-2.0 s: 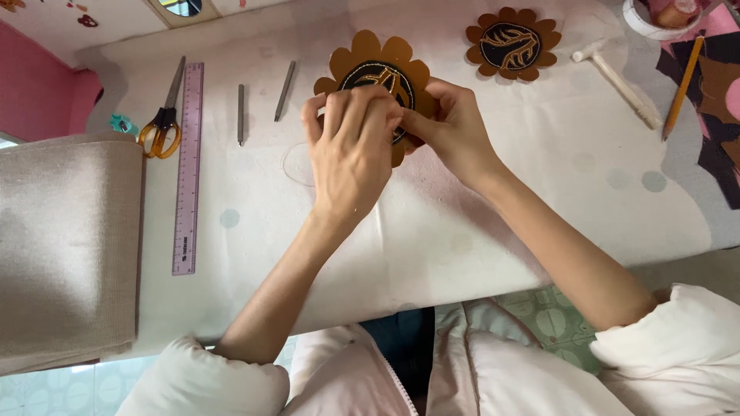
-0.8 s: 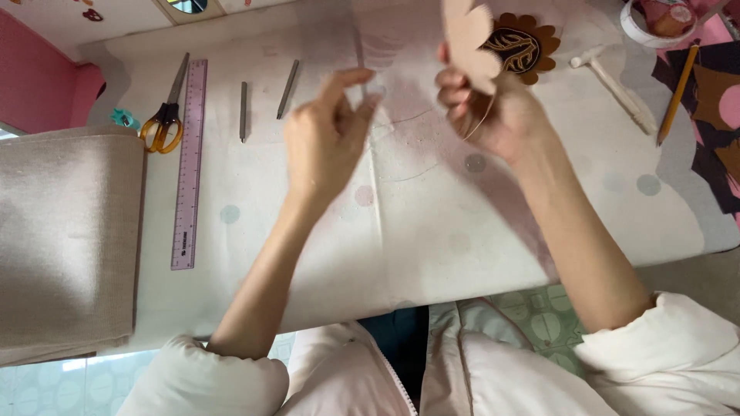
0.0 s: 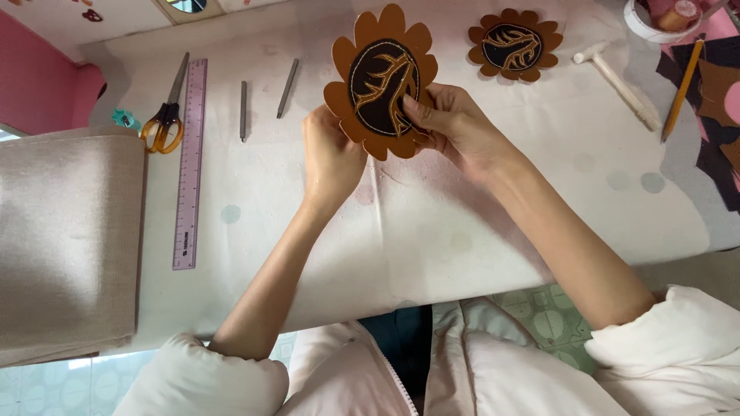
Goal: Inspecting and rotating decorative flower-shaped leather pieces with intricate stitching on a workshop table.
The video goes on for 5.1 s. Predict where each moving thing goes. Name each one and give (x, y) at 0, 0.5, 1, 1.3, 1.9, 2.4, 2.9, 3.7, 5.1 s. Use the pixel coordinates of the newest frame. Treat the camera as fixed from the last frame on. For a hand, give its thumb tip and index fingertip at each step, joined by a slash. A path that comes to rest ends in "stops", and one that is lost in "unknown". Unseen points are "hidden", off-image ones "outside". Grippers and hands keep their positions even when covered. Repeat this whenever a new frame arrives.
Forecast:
brown leather flower with black stitched center: (384, 86) (416, 47) (421, 52) (421, 56) (402, 65) (388, 75) (363, 98) (391, 69) (480, 37)
sewing needle with golden thread: (388, 111) (392, 126) (406, 134) (421, 187) (391, 110) (388, 109) hidden hidden (160, 63)
left hand: (365, 122)/(370, 141) (388, 126)/(384, 153) (406, 118)/(414, 140) (428, 177)/(425, 193) (372, 110)/(382, 115) (379, 120)/(379, 127) (371, 129)/(382, 130) (300, 77)/(304, 88) (164, 74)/(172, 63)
right hand: (396, 95)/(398, 109) (420, 77)/(411, 79) (420, 72)/(459, 98) (424, 74)/(457, 99) (414, 83)/(428, 96) (402, 94)/(412, 103) (395, 114)/(385, 109) (410, 86)/(409, 81) (493, 23)/(480, 20)

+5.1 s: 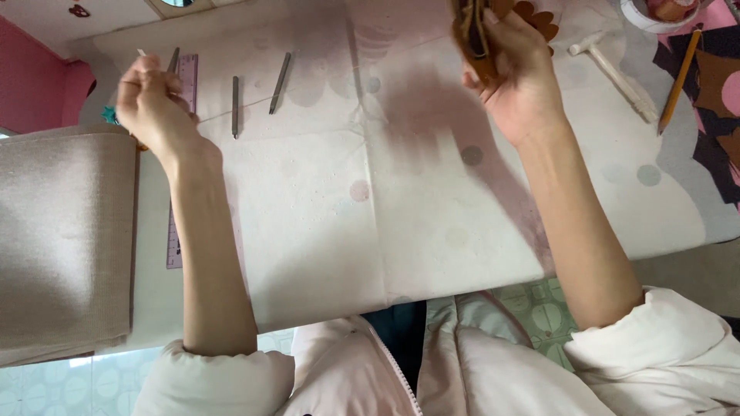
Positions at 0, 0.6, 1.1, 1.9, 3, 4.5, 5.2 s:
brown leather flower with black stitched center: (474, 30) (439, 33) (455, 56) (449, 64) (402, 80) (377, 102) (387, 79)
sewing needle with golden thread: (148, 60) (264, 77) (391, 96) (412, 101) hidden hidden hidden
left hand: (152, 71)/(160, 60) (154, 75)/(145, 56) (376, 101)/(387, 95) (392, 114)/(403, 106) (373, 117)/(391, 113) (362, 161)/(340, 170) (372, 117)/(392, 124)
right hand: (486, 16)/(474, 13) (462, 34)/(457, 14) (433, 115)/(417, 89) (423, 98)/(406, 97) (406, 99)/(393, 105) (408, 103)/(397, 88) (413, 93)/(392, 106)

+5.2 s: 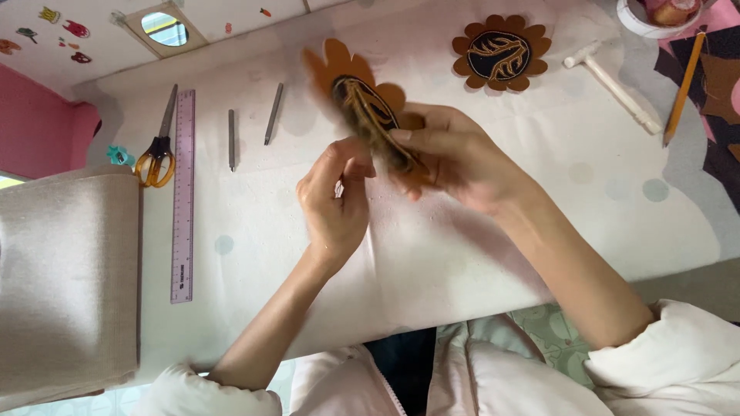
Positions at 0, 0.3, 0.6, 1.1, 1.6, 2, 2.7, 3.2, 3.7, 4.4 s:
brown leather flower with black stitched center: (365, 118) (412, 92) (413, 90) (393, 109) (356, 142) (354, 148) (351, 149) (356, 148) stops
left hand: (356, 150)/(376, 157) (361, 150)/(380, 137) (363, 152)/(377, 140) (358, 150)/(376, 142) (349, 174)/(346, 194) (354, 170)/(348, 198) (357, 174)/(349, 200) (361, 177)/(347, 206) (357, 176)/(346, 210) (349, 172)/(350, 202)
right hand: (392, 131)/(373, 143) (421, 127)/(403, 130) (417, 123)/(379, 132) (409, 128)/(381, 136) (384, 143)/(359, 121) (383, 143)/(365, 139) (383, 145)/(361, 124) (386, 149)/(357, 134) (389, 152)/(358, 138) (387, 149)/(358, 141)

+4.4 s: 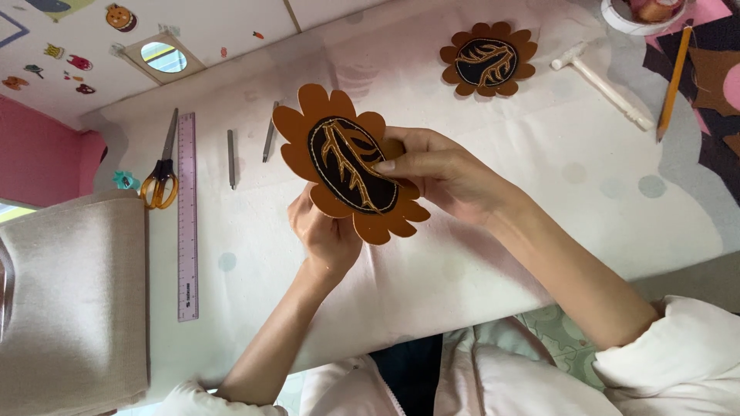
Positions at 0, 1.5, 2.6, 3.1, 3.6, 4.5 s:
brown leather flower with black stitched center: (351, 164) (341, 161) (355, 126) (342, 147) (349, 140) (390, 93)
left hand: (344, 187)/(347, 216) (342, 165)/(334, 178) (353, 158)/(354, 158) (351, 179)/(356, 174) (368, 155)/(356, 143) (283, 136)/(288, 146)
right hand: (376, 164)/(350, 158) (376, 157)/(355, 137) (380, 138)/(369, 147) (361, 151)/(355, 158) (372, 141)/(389, 148) (411, 95)/(423, 109)

